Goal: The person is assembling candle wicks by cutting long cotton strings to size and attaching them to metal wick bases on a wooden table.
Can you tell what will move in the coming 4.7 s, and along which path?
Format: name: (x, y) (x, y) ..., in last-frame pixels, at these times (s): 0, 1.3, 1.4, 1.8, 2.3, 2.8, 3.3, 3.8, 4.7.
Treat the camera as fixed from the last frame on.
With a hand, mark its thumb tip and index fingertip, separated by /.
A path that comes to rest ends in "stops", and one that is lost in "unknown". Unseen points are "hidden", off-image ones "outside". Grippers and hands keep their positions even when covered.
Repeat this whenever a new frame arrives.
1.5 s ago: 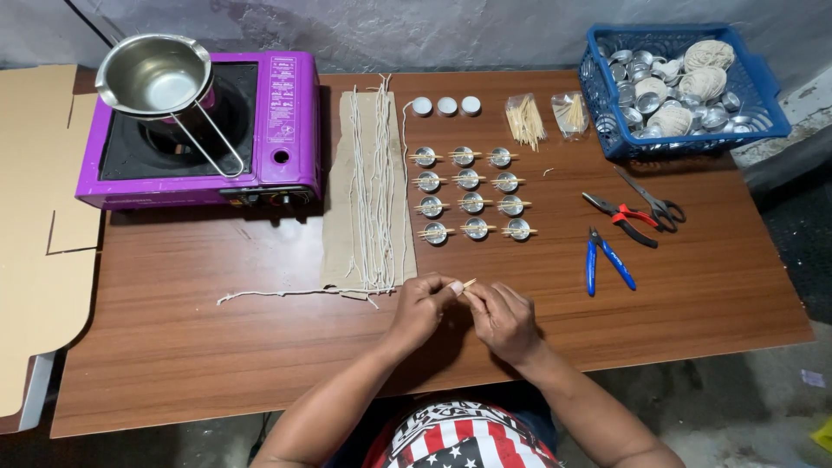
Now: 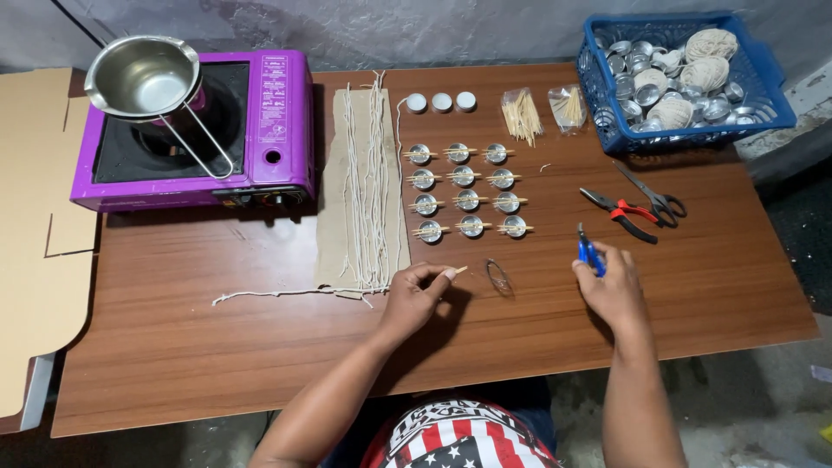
small bundle of wooden toothpicks: (452, 273) (456, 275) (456, 275) (454, 274) (451, 273) (462, 286) (455, 285) (459, 287) (448, 289)
blue-handled wire cutters: (589, 252) (485, 322) (485, 322) (502, 319) (563, 257) stops
small coil of thin wire: (499, 277) (496, 271) (496, 271) (521, 275) (605, 245) (613, 247) stops
left hand: (452, 274)/(456, 269) (459, 277)/(463, 273) (459, 278)/(463, 273) (459, 280)/(463, 274) (452, 274)/(454, 269) (457, 287)/(462, 287) (458, 293)/(457, 284) (458, 290)/(453, 288) (465, 301)/(463, 289)
right hand: (575, 268)/(594, 247) (483, 312)/(466, 313) (482, 312)/(467, 313) (501, 307)/(487, 308) (549, 264)/(573, 249) (483, 292)/(480, 276) (470, 287)/(466, 287) stops

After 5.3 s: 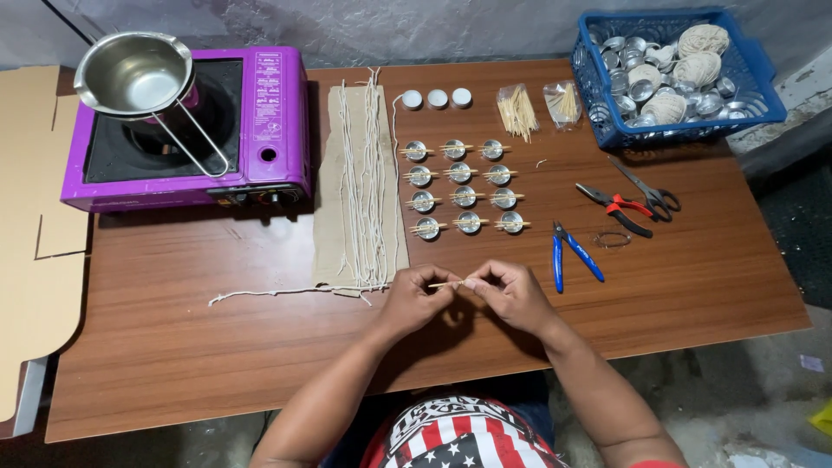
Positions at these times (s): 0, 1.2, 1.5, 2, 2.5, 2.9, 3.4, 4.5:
small bundle of wooden toothpicks: (449, 283) (455, 291) (456, 288) (459, 280) (459, 277) (459, 274) (447, 268) (446, 263)
left hand: (457, 286)/(460, 282) (459, 295)/(463, 288) (459, 287)/(462, 284) (460, 287)/(463, 283) (458, 280)/(459, 278) (459, 278)/(458, 274) (448, 271)/(450, 266) (448, 266)/(449, 265)
right hand: (467, 283)/(465, 283) (469, 295)/(465, 287) (467, 290)/(464, 283) (467, 282)/(464, 278) (467, 280)/(464, 277) (463, 280)/(459, 275) (623, 217)/(630, 202) (614, 233)/(592, 224)

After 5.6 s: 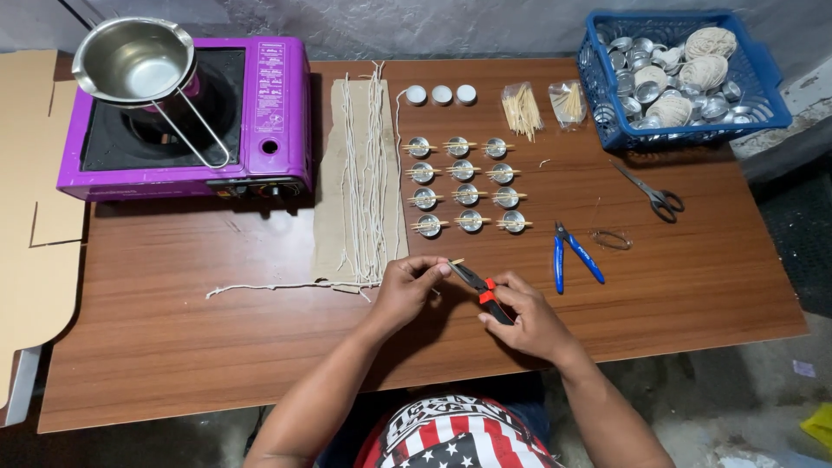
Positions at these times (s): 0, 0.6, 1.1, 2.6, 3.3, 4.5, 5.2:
small bundle of wooden toothpicks: (447, 265) (444, 262) (444, 265) (448, 289) (451, 292) (449, 269) (446, 266)
left hand: (447, 267)/(449, 263) (444, 267)/(446, 262) (446, 268)/(449, 266) (448, 291)/(449, 291) (450, 296)/(452, 294) (447, 271)/(451, 268) (447, 271)/(450, 270)
right hand: (481, 319)/(492, 310) (478, 308)/(486, 307) (487, 308)/(491, 311) (490, 313)/(494, 307) (497, 311)/(498, 313) (492, 315)/(496, 317) (484, 321)/(497, 318)

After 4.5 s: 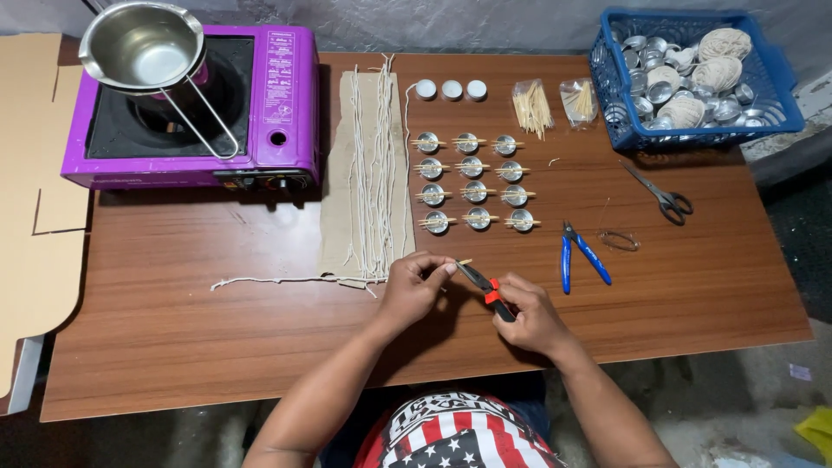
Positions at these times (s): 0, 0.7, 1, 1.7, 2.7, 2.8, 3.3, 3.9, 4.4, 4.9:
small bundle of wooden toothpicks: (456, 265) (453, 262) (452, 264) (450, 260) (446, 251) (446, 250) (450, 252) stops
red and black needle-nose pliers: (493, 291) (489, 291) (487, 292) (570, 234) (525, 278) (505, 289) (487, 290) stops
right hand: (497, 312)/(501, 314) (489, 318)/(502, 316) (490, 319)/(504, 316) (558, 254)/(579, 259) (530, 290)/(518, 284) (511, 307)/(502, 309) (487, 308)/(500, 314) (484, 303)/(498, 315) (478, 312)/(493, 314) (481, 319)/(492, 306)

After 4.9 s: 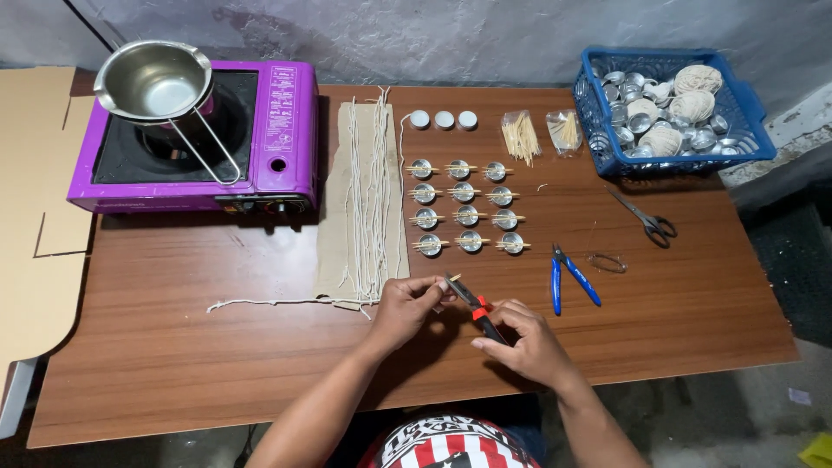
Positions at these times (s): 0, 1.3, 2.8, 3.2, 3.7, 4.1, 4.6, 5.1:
small bundle of wooden toothpicks: (447, 283) (446, 283) (444, 282) (441, 305) (444, 312) stops
red and black needle-nose pliers: (481, 309) (482, 312) (489, 313) (496, 317) stops
left hand: (444, 285)/(454, 284) (449, 285)/(452, 277) (444, 286)/(449, 279) (438, 307)/(444, 308) (442, 318)/(450, 317) (440, 316)/(446, 316) (442, 318)/(451, 319) (443, 320)/(451, 320)
right hand: (474, 345)/(485, 332) (479, 343)/(498, 343) (485, 340)/(503, 342) (494, 348)/(509, 340) (504, 359)/(517, 346) stops

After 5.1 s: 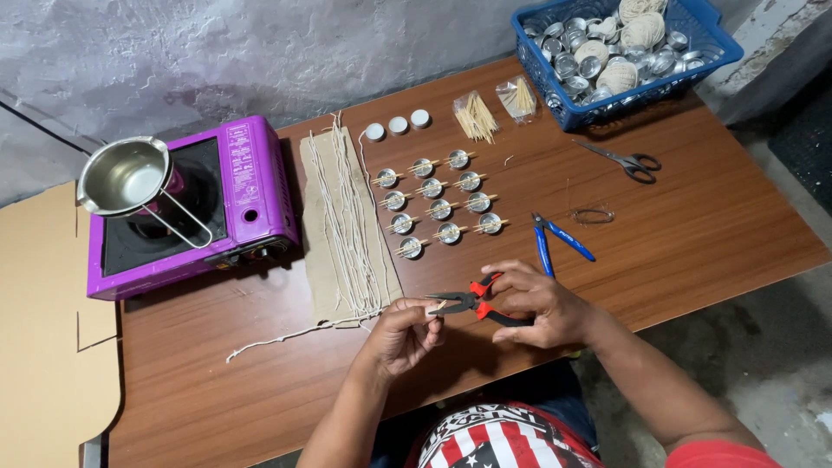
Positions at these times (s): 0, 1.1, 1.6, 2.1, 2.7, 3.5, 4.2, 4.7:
small bundle of wooden toothpicks: (435, 308) (433, 307) (433, 307) (432, 307) (431, 308) (429, 310) (420, 298) (416, 295)
red and black needle-nose pliers: (480, 300) (476, 299) (476, 300) (475, 299) (476, 300) (475, 303) (467, 306) (460, 309)
left hand: (434, 314)/(441, 313) (430, 312)/(439, 312) (431, 313)/(438, 313) (429, 314)/(437, 314) (428, 315)/(436, 315) (427, 317)/(437, 316) (421, 301)/(426, 299) (415, 299)/(422, 300)
right hand: (490, 340)/(500, 319) (490, 340)/(494, 318) (488, 334)/(494, 318) (487, 332)/(495, 315) (488, 336)/(497, 318) (487, 336)/(491, 319) (475, 341)/(481, 327) (462, 349)/(472, 335)

